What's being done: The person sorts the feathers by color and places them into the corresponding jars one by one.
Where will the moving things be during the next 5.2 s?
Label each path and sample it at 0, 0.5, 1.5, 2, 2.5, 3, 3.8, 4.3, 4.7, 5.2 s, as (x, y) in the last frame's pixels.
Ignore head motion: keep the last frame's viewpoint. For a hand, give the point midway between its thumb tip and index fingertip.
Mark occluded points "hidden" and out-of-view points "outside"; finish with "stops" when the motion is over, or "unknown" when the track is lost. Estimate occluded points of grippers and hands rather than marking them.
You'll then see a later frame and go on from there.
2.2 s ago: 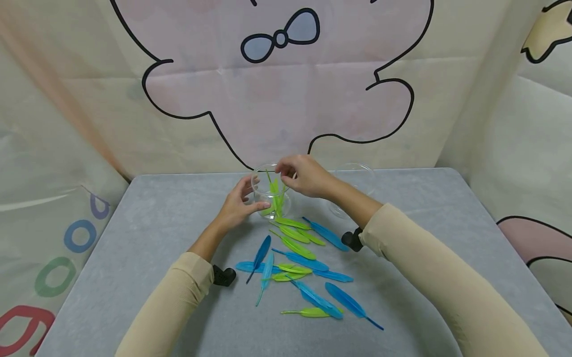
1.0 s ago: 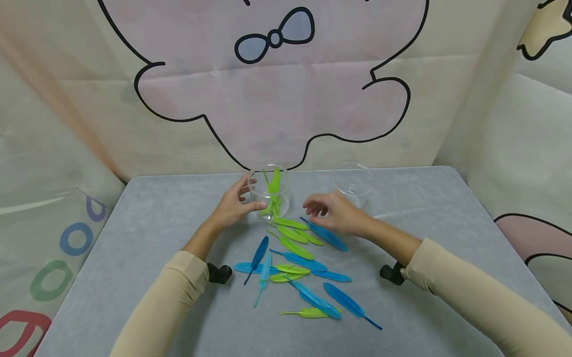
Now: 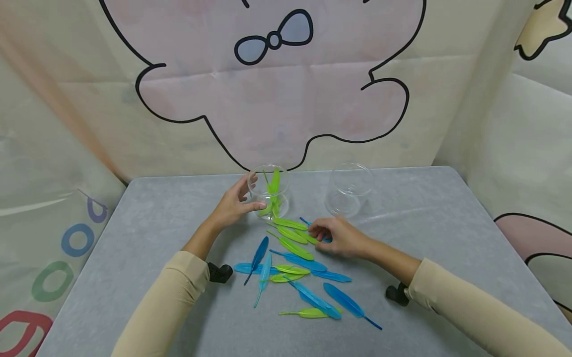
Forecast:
green feather: (307, 237) (306, 236) (304, 231) (304, 220) (304, 198) (303, 187) (298, 168) (289, 171) (279, 177) (275, 186)
right hand: (316, 242) (317, 242) (318, 235) (318, 219) (319, 197) (318, 182) (314, 164) (302, 167) (289, 174) (282, 180)

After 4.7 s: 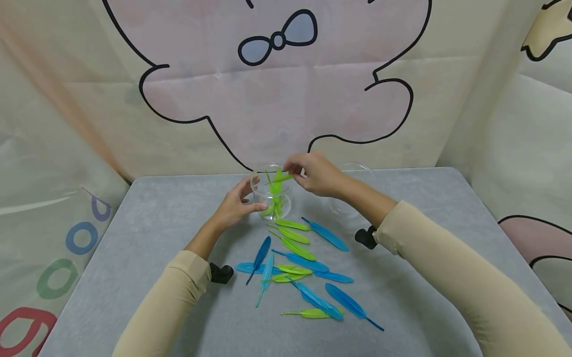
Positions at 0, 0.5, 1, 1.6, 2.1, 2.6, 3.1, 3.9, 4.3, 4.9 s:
right hand: (292, 176) (286, 182) (289, 178) (304, 192) (304, 203) (302, 218) (303, 227) stops

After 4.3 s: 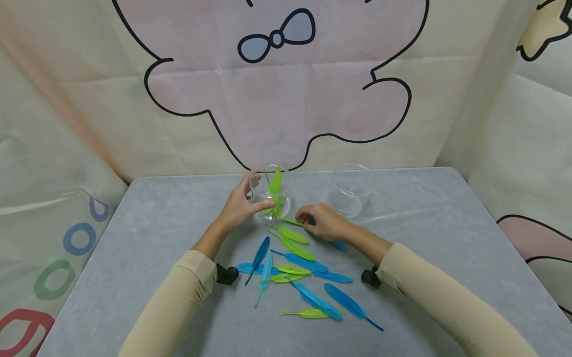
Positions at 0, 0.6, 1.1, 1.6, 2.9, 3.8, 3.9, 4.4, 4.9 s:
green feather: (290, 221) (291, 220) (295, 211) (298, 195) (281, 173) (268, 181) (268, 181) (275, 180) (276, 182)
right hand: (304, 225) (303, 221) (305, 212) (311, 196) (293, 171) (276, 175) (274, 176) (278, 170) (290, 183)

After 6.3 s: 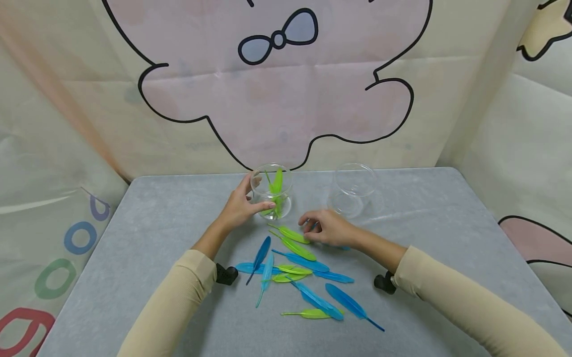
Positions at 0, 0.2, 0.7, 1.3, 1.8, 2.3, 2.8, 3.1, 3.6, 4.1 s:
green feather: (293, 235) (293, 235) (291, 235) (291, 236) (287, 241) (293, 233) (299, 220) (298, 207) (296, 191) (290, 176)
right hand: (305, 233) (305, 235) (304, 239) (305, 241) (303, 238) (306, 222) (308, 205) (306, 195) (305, 177) (300, 159)

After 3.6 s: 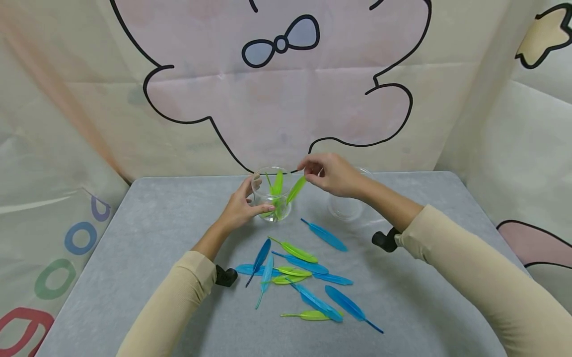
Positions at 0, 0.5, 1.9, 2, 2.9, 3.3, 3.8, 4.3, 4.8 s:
green feather: (296, 189) (291, 175) (278, 184) (278, 185) (280, 201) stops
right hand: (305, 176) (301, 158) (284, 169) (283, 173) (291, 186) (302, 209) (313, 236) (314, 252) (310, 257)

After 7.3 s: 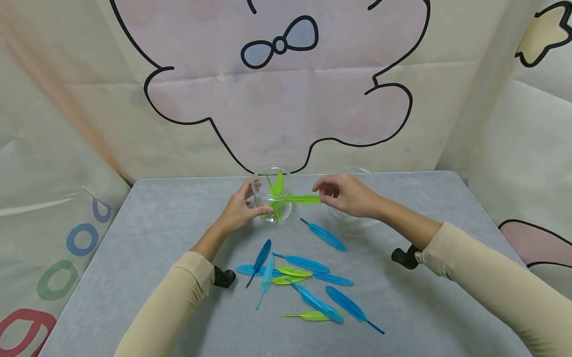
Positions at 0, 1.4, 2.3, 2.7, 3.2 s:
green feather: (302, 199) (282, 184) (280, 191) (281, 195) (284, 190)
right hand: (321, 197) (296, 176) (285, 184) (291, 198) (301, 228)

